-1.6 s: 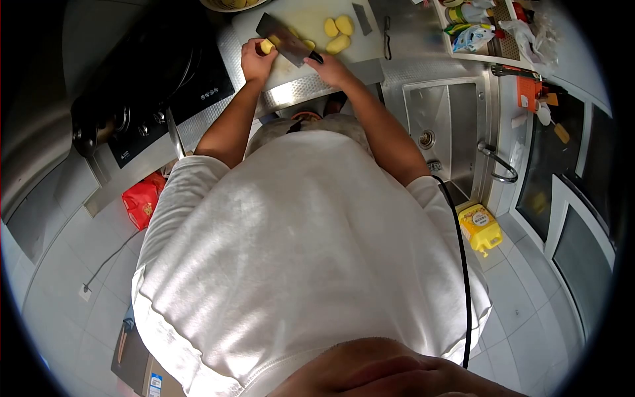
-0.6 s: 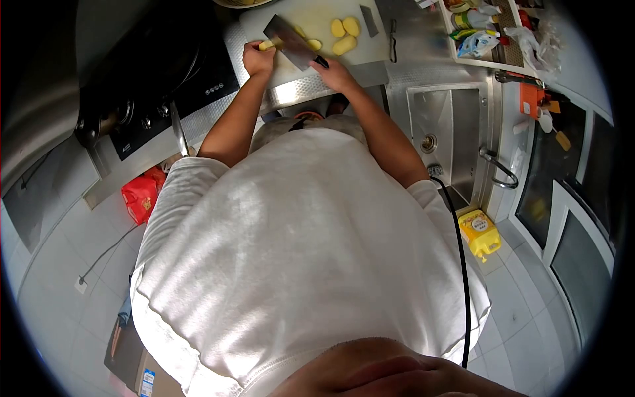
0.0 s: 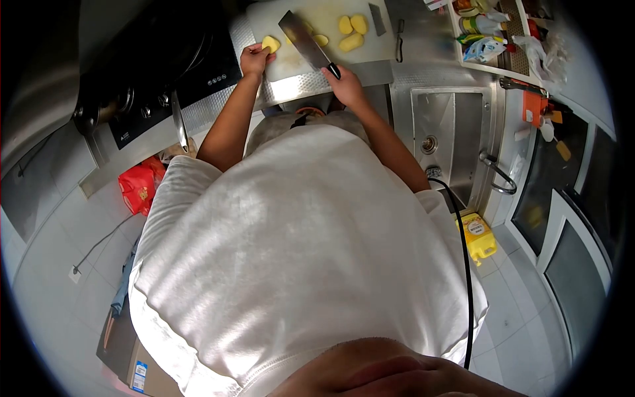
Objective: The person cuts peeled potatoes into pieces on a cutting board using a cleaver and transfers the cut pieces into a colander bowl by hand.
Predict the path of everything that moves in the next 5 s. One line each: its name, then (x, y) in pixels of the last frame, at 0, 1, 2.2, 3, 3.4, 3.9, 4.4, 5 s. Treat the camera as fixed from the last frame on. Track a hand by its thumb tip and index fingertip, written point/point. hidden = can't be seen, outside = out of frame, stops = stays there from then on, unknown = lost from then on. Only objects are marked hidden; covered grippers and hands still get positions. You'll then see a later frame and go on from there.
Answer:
cleaver with black handle: (305, 42) (284, 50) (283, 45) (290, 47) (305, 47) (327, 59) (325, 60) (338, 59)
left hand: (269, 46)/(262, 45) (270, 45)/(266, 49) (271, 47)/(261, 46) (265, 44)/(260, 43) (266, 39)/(270, 36) (318, 53)/(314, 43) (312, 51)/(308, 41) (277, 27)/(277, 28)
right hand: (322, 70)/(330, 76) (303, 74)/(314, 76) (307, 72)/(317, 72) (308, 72)/(316, 74) (337, 76)/(343, 69) (352, 87)/(352, 74) (351, 89)/(351, 75) (365, 98)/(371, 92)

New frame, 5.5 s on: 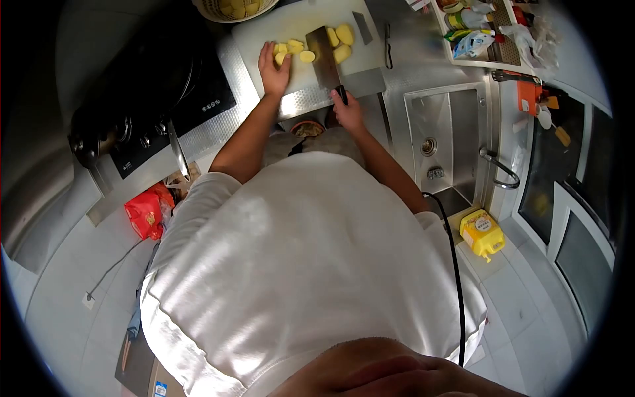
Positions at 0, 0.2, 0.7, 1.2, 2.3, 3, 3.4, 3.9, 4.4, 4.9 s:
cleaver with black handle: (323, 59) (318, 57) (303, 49) (322, 1) (311, 58) (306, 55) (311, 53) (302, 58) (297, 52) (296, 58)
peeled potato: (332, 37) (332, 37) (332, 37) hidden (297, 57) (290, 60) (289, 61) (291, 62) (288, 62) (282, 59)
handful of potato pieces: (293, 51) (294, 48) (289, 34) outside hidden hidden hidden hidden hidden hidden
left hand: (289, 54)/(275, 42) (299, 49)/(284, 36) (301, 34)/(286, 23) outside (295, 58)/(290, 58) (286, 58)/(283, 59) (287, 61)/(283, 59) (290, 62)/(285, 63) (288, 62)/(283, 62) (282, 63)/(275, 60)
right hand: (332, 92)/(332, 99) (325, 89)/(321, 95) (309, 87)/(304, 93) (319, 42)/(317, 50) (331, 95)/(337, 98) (324, 86)/(330, 87) (330, 86)/(336, 91) (320, 92)/(327, 95) (312, 83)/(320, 85) (320, 89)/(326, 89)

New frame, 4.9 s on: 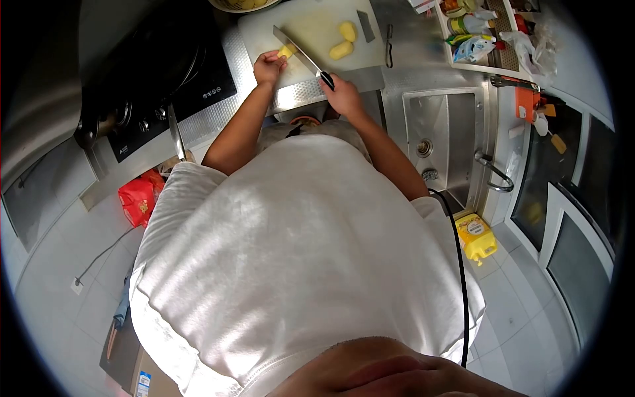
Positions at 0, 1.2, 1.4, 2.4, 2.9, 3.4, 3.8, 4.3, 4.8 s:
cleaver with black handle: (299, 51) (291, 52) (289, 53) (311, 59) (337, 59) (316, 48) (311, 22) (371, 26) (343, 47)
long peeled potato: (341, 50) (341, 50) (341, 50) (341, 50) (341, 50) (341, 50) (341, 50) (339, 44) (310, 50)
handful of potato pieces: hidden hidden hidden hidden (293, 50) (300, 48) (294, 14) hidden hidden
left hand: (284, 56)/(278, 52) (279, 60)/(277, 61) (278, 58)/(275, 57) (301, 56)/(299, 45) (280, 47)/(276, 35) (309, 44)/(296, 28) (306, 9)/outside (344, 51)/(335, 31) (314, 57)/(307, 47)
right hand: (320, 82)/(327, 82) (308, 84)/(315, 87) (305, 87)/(312, 89) (340, 86)/(339, 74) (351, 99)/(355, 100) (323, 80)/(318, 88) (310, 58)/(305, 66) (361, 62)/(354, 69) (353, 87)/(358, 93)

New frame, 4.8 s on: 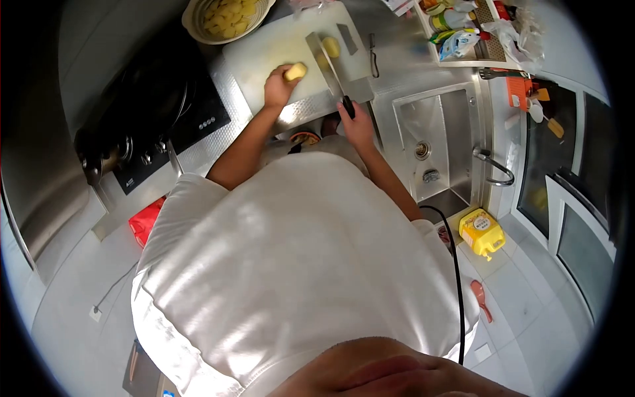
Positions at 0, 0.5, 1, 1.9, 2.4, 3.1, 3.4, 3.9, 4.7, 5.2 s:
cleaver with black handle: (325, 66) (294, 81) (291, 79) (317, 64) (297, 77) (290, 76) (295, 70) (312, 64) (328, 71) (324, 70)
long peeled potato: (295, 71) (281, 77) (280, 79) (277, 74) (280, 79) (280, 78) (280, 77) (274, 75) (285, 74) (275, 73)
left hand: (300, 78)/(291, 69) (284, 81)/(275, 79) (284, 80)/(275, 80) (284, 78)/(271, 70) (282, 79)/(272, 79) (285, 78)/(271, 79) (287, 78)/(272, 78) (270, 78)/(260, 70) (286, 74)/(279, 65) (277, 72)/(270, 66)
right hand: (340, 105)/(346, 109) (317, 113)/(324, 115) (314, 113)/(322, 114) (339, 95)/(340, 106) (319, 111)/(326, 113) (310, 108)/(318, 110) (317, 98)/(325, 102) (334, 93)/(338, 104) (346, 104)/(348, 116) (344, 105)/(346, 116)

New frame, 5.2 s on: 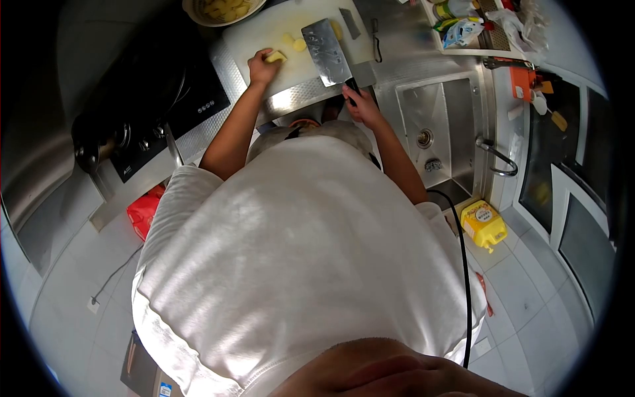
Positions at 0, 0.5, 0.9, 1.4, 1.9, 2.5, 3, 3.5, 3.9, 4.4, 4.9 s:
cleaver with black handle: (326, 53) (289, 61) (285, 64) (286, 57) (298, 54) (309, 48) (286, 60) (295, 57) (291, 61) (287, 63) (286, 58)
long peeled potato: (276, 57) (273, 64) (274, 63) (267, 63) (263, 60) (267, 60) (276, 62) (280, 61) stops
left hand: (278, 56)/(271, 49) (270, 61)/(265, 64) (269, 61)/(265, 67) (272, 65)/(263, 62) (264, 59)/(259, 52) (275, 60)/(266, 51) (275, 66)/(264, 61) (285, 65)/(276, 57) (279, 61)/(275, 61) stops
right hand: (346, 88)/(348, 99) (314, 94)/(320, 96) (311, 95)/(320, 97) (309, 85)/(315, 89) (319, 83)/(325, 92) (327, 85)/(334, 96) (308, 95)/(315, 99) (314, 94)/(321, 97) (313, 96)/(321, 100) (312, 96)/(321, 98) (308, 90)/(317, 93)

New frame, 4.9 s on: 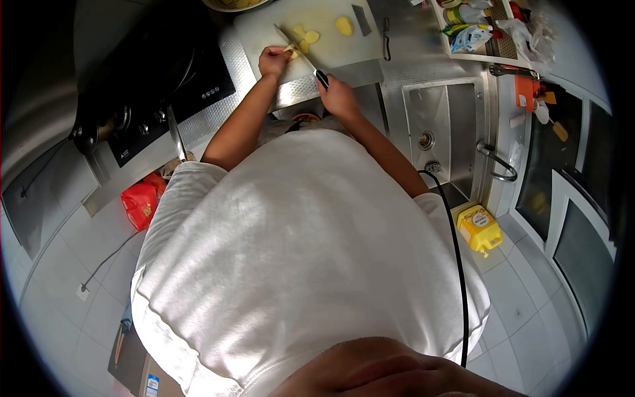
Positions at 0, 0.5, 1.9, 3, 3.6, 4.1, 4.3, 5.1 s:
cleaver with black handle: (297, 49) (306, 45) (289, 55) (313, 55) (346, 45) (321, 41) (311, 26) (379, 28)
handful of potato pieces: (306, 38) (306, 38) (306, 38) (306, 38) (306, 40) (312, 35) (302, 17) hidden
left hand: (291, 48)/(284, 49) (280, 53)/(276, 51) (276, 56)/(276, 56) (304, 43)/(304, 33) (301, 46)/(286, 29) (323, 36)/(308, 21) (313, 19)/(298, 2) (334, 33)/(351, 16)
right hand: (317, 82)/(325, 85) (325, 73)/(333, 83) (313, 88)/(321, 92) (341, 80)/(341, 66) (356, 84)/(357, 87) (325, 73)/(319, 80) (315, 61)/(308, 68) (372, 64)/(366, 72)

